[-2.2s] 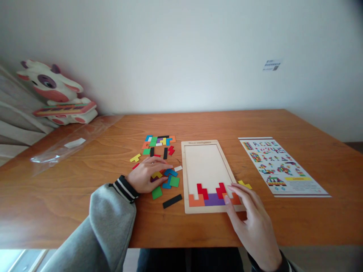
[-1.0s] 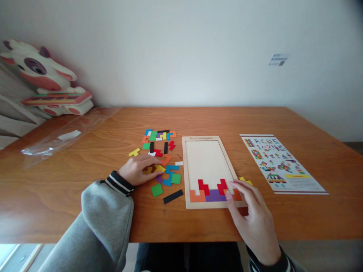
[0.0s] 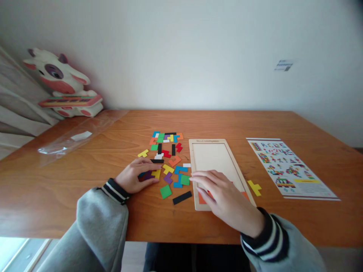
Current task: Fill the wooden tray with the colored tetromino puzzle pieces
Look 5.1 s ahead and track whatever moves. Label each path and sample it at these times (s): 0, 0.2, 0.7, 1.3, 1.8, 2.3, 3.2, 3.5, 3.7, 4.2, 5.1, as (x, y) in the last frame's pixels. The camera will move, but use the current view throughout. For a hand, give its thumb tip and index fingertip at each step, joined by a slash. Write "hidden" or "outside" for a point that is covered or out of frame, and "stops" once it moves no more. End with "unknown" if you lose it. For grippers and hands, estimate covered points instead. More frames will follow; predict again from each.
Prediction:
yellow T-shaped puzzle piece: (157, 174) (158, 173) (147, 157) (147, 154) (187, 158) (196, 167) (202, 178) (204, 185) (204, 191) (205, 190) (193, 176)
yellow T-shaped puzzle piece: (168, 169) (168, 169) (168, 169) (171, 163) (209, 161) (213, 160) (222, 150) (226, 147) (228, 146) (234, 142) (236, 146)
left hand: (157, 179)/(161, 168) (159, 178)/(161, 165) (152, 160)/(147, 152) (151, 158)/(147, 151) (188, 160)/(189, 152) (199, 171)/(201, 164) (203, 183)/(205, 180) (203, 186)/(206, 185) (204, 188)/(209, 188) (207, 188)/(216, 180) (210, 210)/(216, 188)
right hand: (200, 188)/(189, 181) (177, 174)/(165, 167) (172, 172)/(154, 163) (169, 170)/(165, 165) (204, 159)/(213, 157) (207, 161)/(205, 162) (221, 140)/(210, 148) (216, 146)/(210, 150) (214, 150)/(210, 149) (234, 145)/(228, 151) (241, 148)/(239, 145)

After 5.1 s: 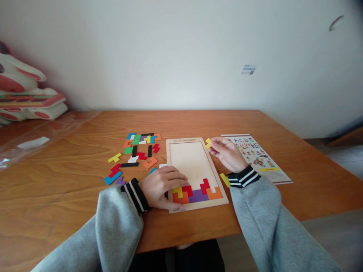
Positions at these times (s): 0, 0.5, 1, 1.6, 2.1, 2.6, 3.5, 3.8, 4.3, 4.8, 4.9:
yellow T-shaped puzzle piece: (209, 143) (210, 143) (204, 155) (199, 169) (201, 172) (200, 174) (208, 192) stops
wooden puzzle tray: (192, 172) (191, 172) (184, 163) stops
left hand: (184, 210)/(190, 187) (184, 201)/(187, 176) (169, 166)/(174, 157) (166, 165)/(173, 158) (167, 165)/(173, 158) (167, 165)/(173, 159) (162, 164)/(166, 158) (164, 197)/(169, 183) (162, 215)/(167, 195) (162, 223)/(166, 203) (159, 227)/(164, 205)
right hand: (212, 144)/(212, 142) (213, 144)/(214, 140) (205, 153)/(203, 149) (197, 167)/(195, 163) (197, 163)/(198, 167) (193, 169)/(191, 170) (209, 160)/(209, 163) (231, 190)/(225, 182) (209, 201)/(203, 183) (206, 215)/(202, 192) (207, 219)/(204, 197)

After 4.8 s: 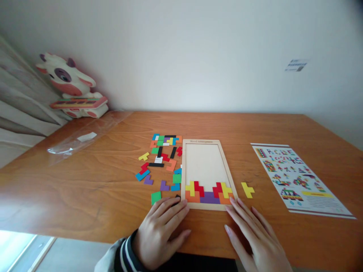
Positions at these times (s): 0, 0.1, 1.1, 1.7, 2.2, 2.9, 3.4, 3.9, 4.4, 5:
yellow T-shaped puzzle piece: (248, 190) (248, 190) (248, 190) (248, 190) (248, 190) (248, 190) (259, 204) (260, 207) (256, 209) (261, 211)
yellow T-shaped puzzle piece: (144, 156) (144, 156) (144, 156) (144, 156) (144, 156) (144, 156) (144, 156) (146, 155) (148, 159) (191, 174)
wooden puzzle tray: (206, 172) (206, 172) (211, 179) (209, 183) stops
left hand: (185, 227)/(190, 208) (182, 230)/(187, 210) (191, 236)/(197, 213) (185, 240)/(194, 221) (163, 214)/(168, 198) (166, 212)/(175, 200) (145, 164)/(144, 158) (147, 159)/(144, 154) (152, 164)/(151, 157) (191, 175)/(192, 175)
right hand: (230, 229)/(227, 206) (231, 234)/(229, 211) (236, 243)/(230, 223) (240, 251)/(233, 231) (246, 246)/(243, 226) (248, 206)/(245, 190) (250, 209)/(248, 192) (254, 206)/(252, 192) (256, 206)/(255, 195) (256, 207)/(254, 199)

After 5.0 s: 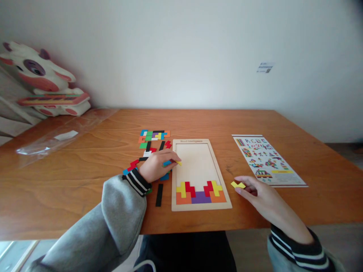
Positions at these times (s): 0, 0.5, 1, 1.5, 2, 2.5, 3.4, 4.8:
yellow T-shaped puzzle piece: (238, 185) (186, 169) (179, 175) (179, 175) (180, 171) (180, 174) (179, 179) (180, 182)
yellow T-shaped puzzle piece: (179, 162) (173, 154) (175, 154) (174, 154) (177, 158) (176, 158) (176, 159) (236, 224)
left hand: (178, 163)/(180, 163) (174, 156)/(174, 154) (175, 156)/(174, 154) (176, 156)/(174, 154) (175, 158)/(177, 150) (175, 158)/(176, 151) (175, 159)/(176, 153) (180, 172)/(185, 173)
right hand: (236, 186)/(235, 181) (186, 168)/(185, 166) (178, 174)/(175, 171) (177, 173)/(176, 172) (180, 167)/(180, 166) (179, 170)/(181, 169) (177, 179)/(177, 172) (223, 171)/(223, 168)

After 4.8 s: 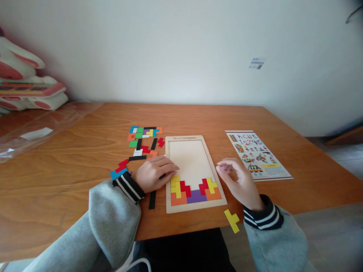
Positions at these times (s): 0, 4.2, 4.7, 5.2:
yellow T-shaped puzzle piece: (232, 221) (233, 247) (259, 240) (318, 232)
right hand: (218, 168)/(218, 166) (228, 246)/(231, 248) (248, 235)/(246, 237) (283, 230)/(284, 224)

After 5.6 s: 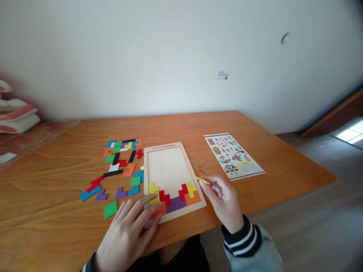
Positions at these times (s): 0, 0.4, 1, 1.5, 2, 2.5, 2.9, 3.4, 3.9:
yellow T-shaped puzzle piece: (202, 181) (194, 179) (190, 180) (179, 183) (173, 184) (174, 191) (170, 200) stops
wooden puzzle tray: (170, 179) (170, 179) (170, 179) (170, 179) (170, 179) (170, 179) (172, 183) (182, 186) (177, 184)
left hand: (152, 214)/(161, 205) (158, 215)/(162, 196) (158, 218)/(161, 202) (156, 224)/(160, 207) (157, 223)/(160, 207) (156, 223)/(160, 208) (154, 226)/(157, 211) (134, 221)/(137, 200) (122, 196)/(118, 176)
right hand: (203, 185)/(203, 184) (199, 182)/(200, 170) (199, 184)/(198, 174) (194, 186)/(189, 182) (185, 194)/(185, 173) (184, 198)/(183, 180) (182, 215)/(180, 193) (192, 213)/(188, 191) (191, 208)/(188, 190)

